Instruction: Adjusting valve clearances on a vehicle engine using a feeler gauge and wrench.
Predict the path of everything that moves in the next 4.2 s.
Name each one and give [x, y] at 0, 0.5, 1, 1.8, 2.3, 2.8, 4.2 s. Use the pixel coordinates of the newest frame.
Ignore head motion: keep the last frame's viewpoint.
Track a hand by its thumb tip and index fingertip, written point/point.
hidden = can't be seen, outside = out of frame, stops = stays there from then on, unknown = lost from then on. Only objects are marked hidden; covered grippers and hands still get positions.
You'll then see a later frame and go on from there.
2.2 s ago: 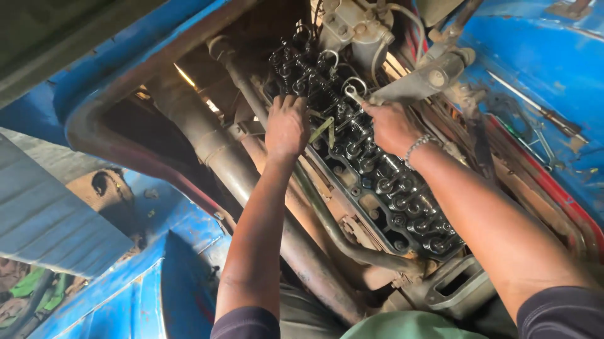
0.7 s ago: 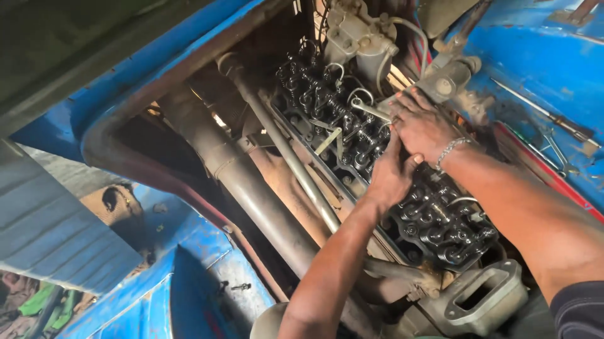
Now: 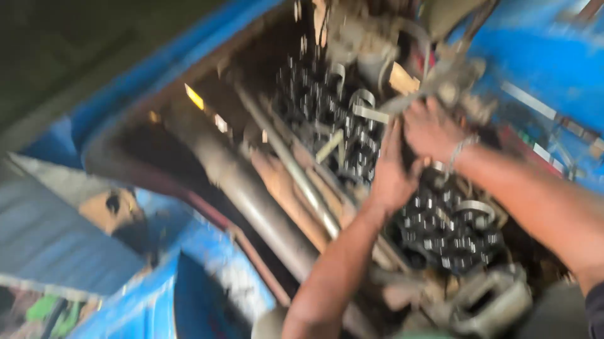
silver combination wrench: [379, 117] [371, 118] [366, 123] [368, 124] [376, 123] [398, 98] [365, 94]
left hand: [428, 159]/[392, 119] [328, 162]/[321, 145] [326, 160]/[320, 156] [315, 161]/[323, 161] [318, 160]/[318, 161] [317, 163]/[321, 159] [316, 149]/[322, 157]
right hand: [411, 140]/[410, 128] [394, 141]/[378, 126] [373, 136]/[377, 144] [381, 143]/[375, 133] [395, 133]/[393, 122] [396, 118]/[401, 111] [367, 106]/[364, 100]

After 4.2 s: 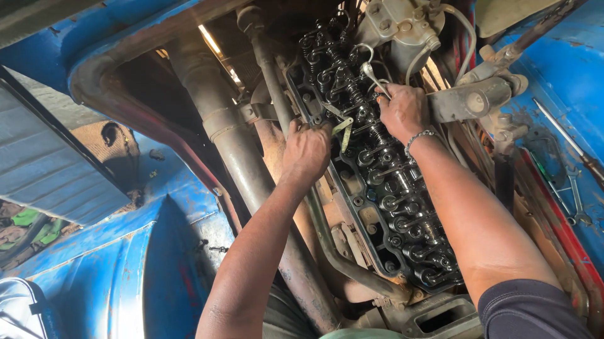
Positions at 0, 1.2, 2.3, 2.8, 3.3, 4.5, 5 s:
silver combination wrench: [379, 85] [378, 86] [376, 82] [382, 145] [574, 196] [544, 171] [419, 202]
green-handled screwdriver: [547, 179] [547, 179] [547, 179] [547, 179] [547, 179] [559, 183] [444, 224]
left hand: [314, 135]/[319, 144] [314, 135]/[320, 143] [323, 125]/[325, 128] [327, 133]/[324, 132] [328, 129]/[329, 116] [331, 158]/[324, 143] [438, 258]/[438, 237]
right hand: [378, 98]/[377, 91] [375, 99]/[379, 94] [369, 99]/[379, 93] [394, 145]/[397, 133] [578, 211]/[585, 210] [547, 192]/[550, 198] [424, 226]/[410, 191]

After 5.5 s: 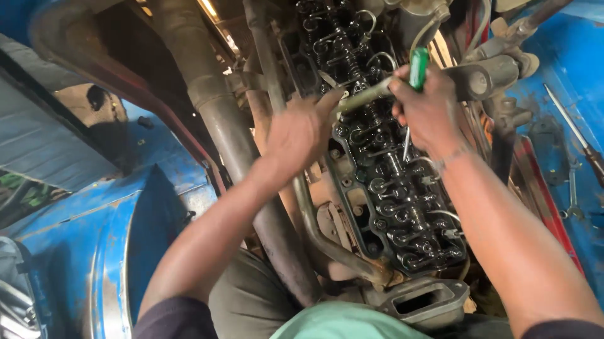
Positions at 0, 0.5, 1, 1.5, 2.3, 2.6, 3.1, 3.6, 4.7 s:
silver combination wrench: [363, 97] [347, 65] [343, 60] stops
green-handled screwdriver: [414, 92] [452, 35] outside [375, 7] outside outside [361, 4] outside [374, 5]
left hand: [330, 117]/[332, 105] [323, 71]/[338, 61] [306, 67]/[335, 53] [308, 70]/[333, 51] [306, 69]/[332, 52] [306, 70]/[331, 52] [304, 74]/[331, 53] [306, 74]/[331, 52] [305, 76]/[317, 59]
right hand: [394, 83]/[397, 76] outside/[460, 25] outside outside outside outside outside outside outside

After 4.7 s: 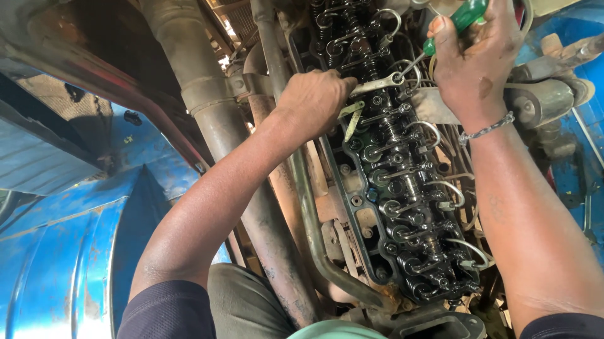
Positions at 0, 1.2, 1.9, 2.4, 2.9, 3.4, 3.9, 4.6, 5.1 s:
silver combination wrench: [368, 87] [370, 94] [367, 102] [367, 102] [367, 102] [386, 98] [373, 90] [371, 86] [372, 80]
green-handled screwdriver: [432, 45] [372, 200] [332, 179] [334, 175] [333, 176] [412, 207] [454, 45] [455, 39] [450, 45]
fanned metal feeler gauge: [354, 111] [354, 111] [370, 123] [373, 122] [373, 123] [381, 112] stops
left hand: [328, 103]/[344, 84] [335, 103]/[341, 90] [352, 98]/[358, 92] [352, 98]/[359, 91] [352, 99]/[359, 93] [367, 102]/[364, 82] [347, 108]/[355, 87] [345, 102]/[352, 82] [345, 90]/[354, 80]
right hand: [445, 21]/[467, 5] [368, 145]/[364, 152] [349, 128]/[341, 135] [351, 127]/[346, 135] [349, 127]/[345, 134] [434, 145]/[433, 170] outside/[485, 12] outside outside/[467, 14]

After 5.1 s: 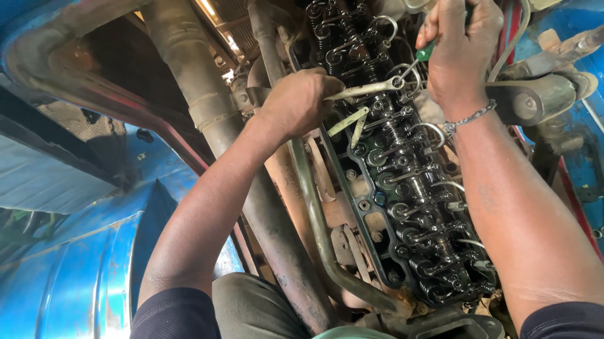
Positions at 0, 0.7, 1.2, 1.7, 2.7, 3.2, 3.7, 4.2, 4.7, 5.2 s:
silver combination wrench: [355, 91] [354, 90] [356, 90] [358, 108] [358, 108] [358, 108] [358, 108] [358, 89] stops
green-handled screwdriver: [425, 53] [422, 50] [463, 55] [331, 206] [326, 191] [326, 192] [349, 207] [444, 42] [438, 39] [428, 42]
fanned metal feeler gauge: [354, 120] [354, 120] [354, 120] [354, 120] [366, 135] [367, 137] [362, 113] stops
left hand: [330, 102]/[339, 92] [329, 101]/[338, 90] [336, 104]/[336, 89] [336, 101]/[347, 92] [340, 106]/[345, 102] [340, 108]/[346, 103] [353, 88]/[351, 82] [332, 106]/[342, 88] [331, 104]/[339, 87] [332, 101]/[338, 86]
right hand: outside/[438, 22] [432, 15]/[427, 18] [465, 11]/[457, 32] [321, 167]/[321, 169] [338, 147]/[329, 156] [337, 148]/[329, 157] [346, 164]/[347, 173] outside/[474, 0] outside/[465, 5] [438, 14]/[442, 9]

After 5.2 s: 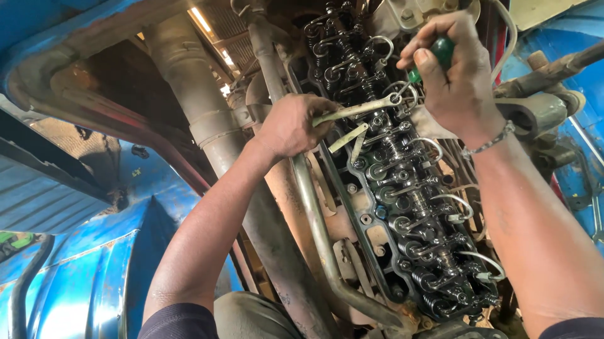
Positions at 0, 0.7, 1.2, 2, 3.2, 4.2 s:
silver combination wrench: [351, 111] [351, 111] [357, 115] [354, 130] stops
green-handled screwdriver: [418, 73] [417, 70] [430, 94] [323, 203] [326, 207] [326, 211]
fanned metal feeler gauge: [355, 136] [355, 136] [355, 136] [359, 150] [358, 152] [357, 157]
left hand: [329, 124]/[335, 110] [329, 126]/[334, 114] [338, 123]/[333, 117] [336, 124]/[347, 121] [341, 128]/[344, 123] [339, 128]/[343, 124]
right hand: [427, 48]/[430, 43] [415, 48]/[426, 49] [425, 64]/[423, 67] [337, 157]/[329, 165] [339, 162]/[331, 174] [338, 166]/[328, 179]

